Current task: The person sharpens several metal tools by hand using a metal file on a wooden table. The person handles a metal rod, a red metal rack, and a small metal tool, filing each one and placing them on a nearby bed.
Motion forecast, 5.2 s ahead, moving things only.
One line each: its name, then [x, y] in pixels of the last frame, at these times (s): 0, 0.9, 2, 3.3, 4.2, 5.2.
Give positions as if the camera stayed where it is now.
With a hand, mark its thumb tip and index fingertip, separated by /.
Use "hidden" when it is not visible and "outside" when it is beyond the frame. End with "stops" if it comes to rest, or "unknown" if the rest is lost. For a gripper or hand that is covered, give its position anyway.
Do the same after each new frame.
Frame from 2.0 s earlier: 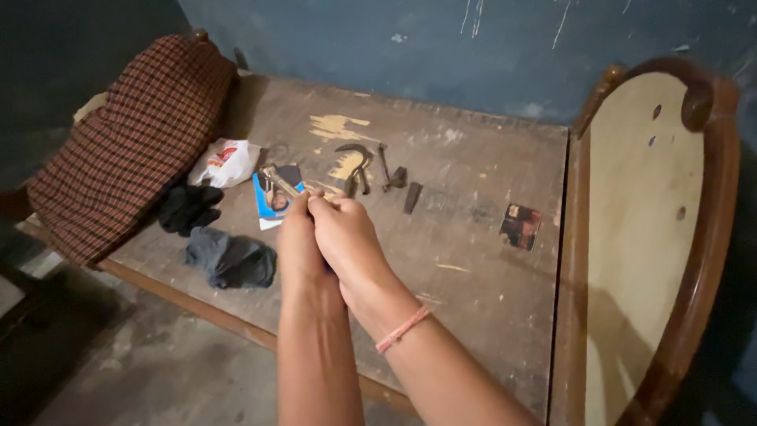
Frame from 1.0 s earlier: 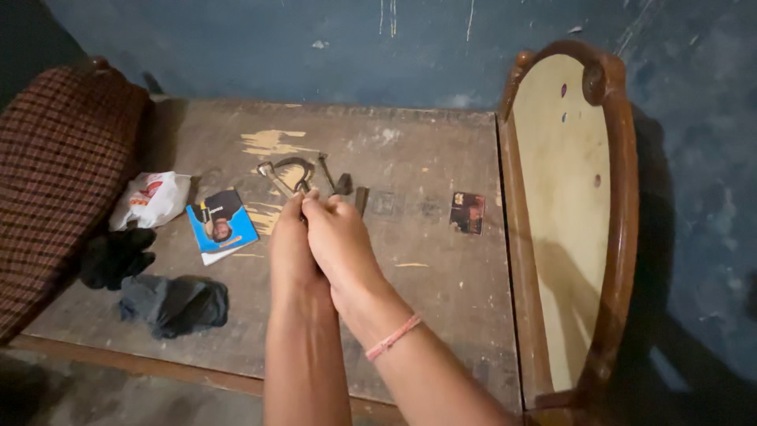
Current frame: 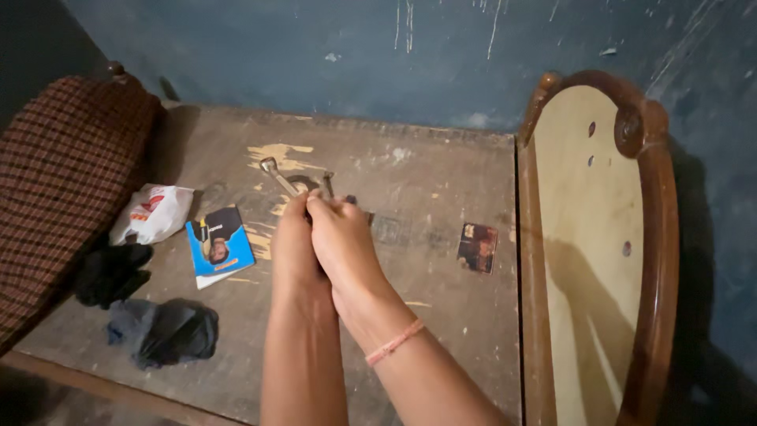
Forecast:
silver ring spanner: [286, 185] [350, 160] [339, 164] [377, 217] [375, 219] [374, 212]
left hand: [303, 191]/[327, 193] [356, 160]/[372, 165] [346, 188]/[349, 183] [379, 244]/[375, 237] [378, 242]/[375, 236] [369, 237]/[368, 235]
right hand: [314, 201]/[302, 219] [363, 164]/[354, 176] [350, 214]/[345, 204] [375, 247]/[381, 242] [375, 246]/[375, 241] [373, 236]/[374, 237]

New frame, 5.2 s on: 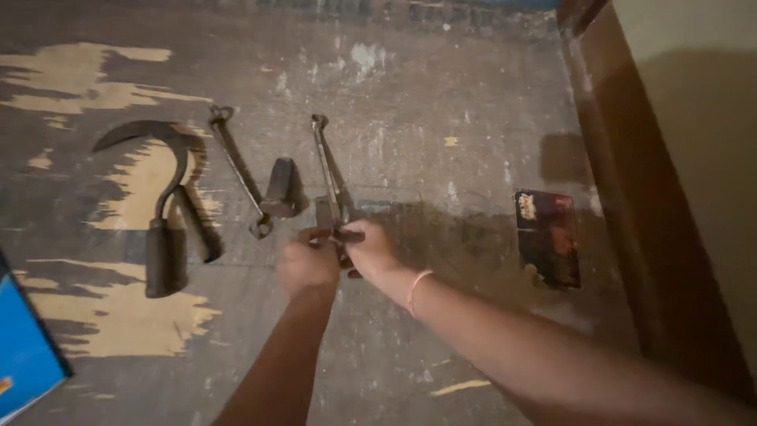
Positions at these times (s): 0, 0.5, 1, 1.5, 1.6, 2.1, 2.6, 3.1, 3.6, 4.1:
silver ring spanner: [328, 175] [339, 153] stops
left hand: [329, 241]/[322, 231] [317, 199]/[310, 190] unknown
right hand: [338, 236]/[336, 233] [349, 199]/[319, 192] unknown

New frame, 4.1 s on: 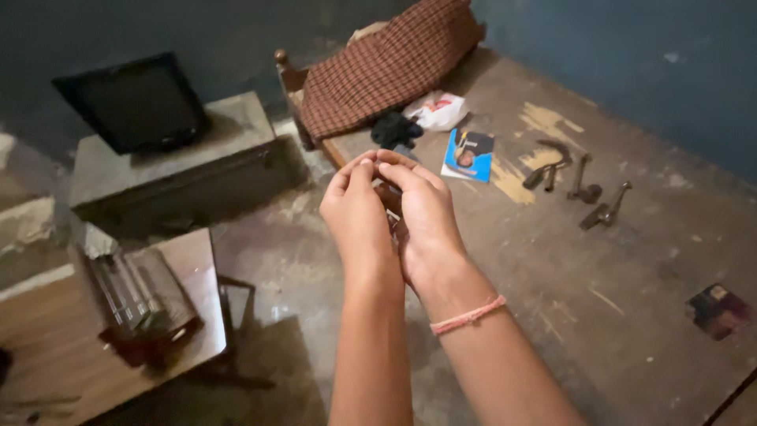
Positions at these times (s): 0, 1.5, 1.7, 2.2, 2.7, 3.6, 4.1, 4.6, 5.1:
red metal rack with wire grille: [137, 303] [137, 303] [137, 303] [137, 303] [137, 303] [137, 303] [137, 303] [132, 287] [145, 290]
left hand: [363, 163]/[373, 157] [289, 220]/[301, 210] [265, 230]/[278, 220] [105, 298]/[126, 284] outside outside [35, 299]/[35, 294] [134, 286]/[103, 288] [139, 289]/[108, 294]
right hand: [386, 167]/[380, 160] [314, 216]/[304, 210] [291, 226]/[280, 218] [135, 294]/[117, 289] outside outside [39, 304]/[47, 294] [109, 320]/[121, 300] [141, 317]/[140, 295]

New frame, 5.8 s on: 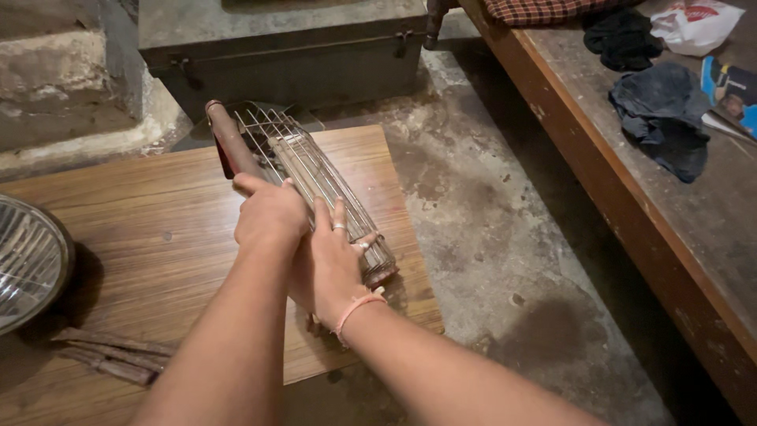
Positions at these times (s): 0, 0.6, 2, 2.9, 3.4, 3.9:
red metal rack with wire grille: [299, 195] [306, 193] [344, 165] [534, 87] outside outside
left hand: [287, 180]/[234, 182] [294, 178]/[239, 178] [350, 175]/[319, 202] [543, 98]/[505, 148] outside/[706, 112] outside/[719, 74]
right hand: [279, 259]/[311, 197] [293, 261]/[314, 236] [339, 226]/[342, 211] [599, 250]/[578, 179] outside outside

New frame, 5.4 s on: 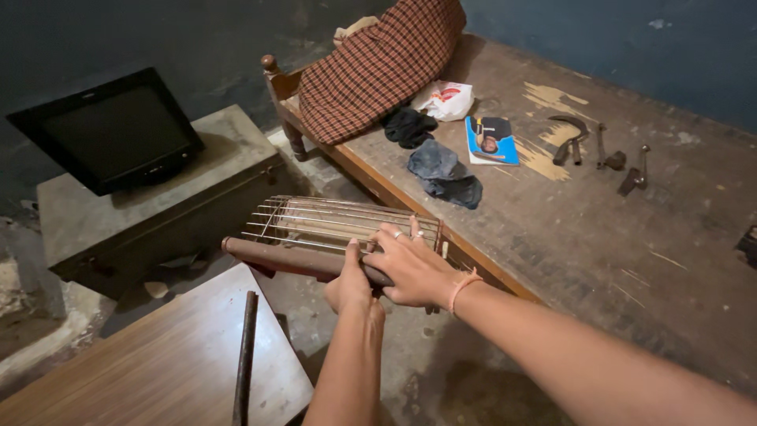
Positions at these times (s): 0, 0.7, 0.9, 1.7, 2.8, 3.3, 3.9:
red metal rack with wire grille: [335, 237] [372, 228] [387, 226] [443, 213] [488, 178] [498, 167] [522, 160]
left hand: [353, 240]/[357, 251] [391, 231]/[394, 243] [407, 229]/[404, 240] [464, 219]/[456, 232] [506, 182]/[501, 198] [517, 169]/[512, 185] [534, 160]/[529, 176]
right hand: [388, 286]/[370, 265] [422, 283]/[405, 258] [438, 286]/[421, 257] [497, 282]/[479, 246] [546, 236]/[526, 207] [549, 227]/[535, 195] [582, 207]/[562, 181]

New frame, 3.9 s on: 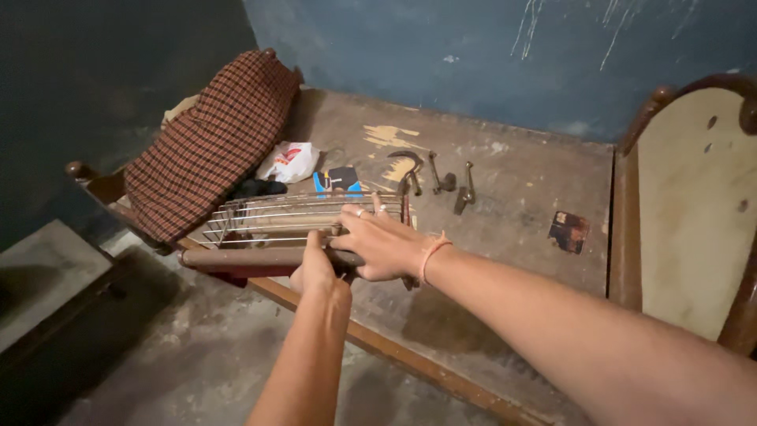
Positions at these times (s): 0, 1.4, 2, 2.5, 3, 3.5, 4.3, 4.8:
red metal rack with wire grille: [300, 234] [300, 207] [336, 182] [342, 173] [350, 156] [392, 141] [451, 125] [473, 155]
left hand: [316, 229]/[324, 241] [321, 202]/[324, 214] [353, 173]/[355, 185] [356, 166]/[357, 178] [370, 154]/[372, 163] [410, 141]/[411, 152] [464, 132]/[463, 139] [484, 160]/[480, 170]
right hand: [362, 268]/[337, 248] [362, 247]/[334, 222] [394, 211]/[372, 195] [398, 199]/[381, 186] [401, 188]/[384, 172] [439, 171]/[420, 155] [486, 156]/[475, 138] [495, 177]/[489, 172]

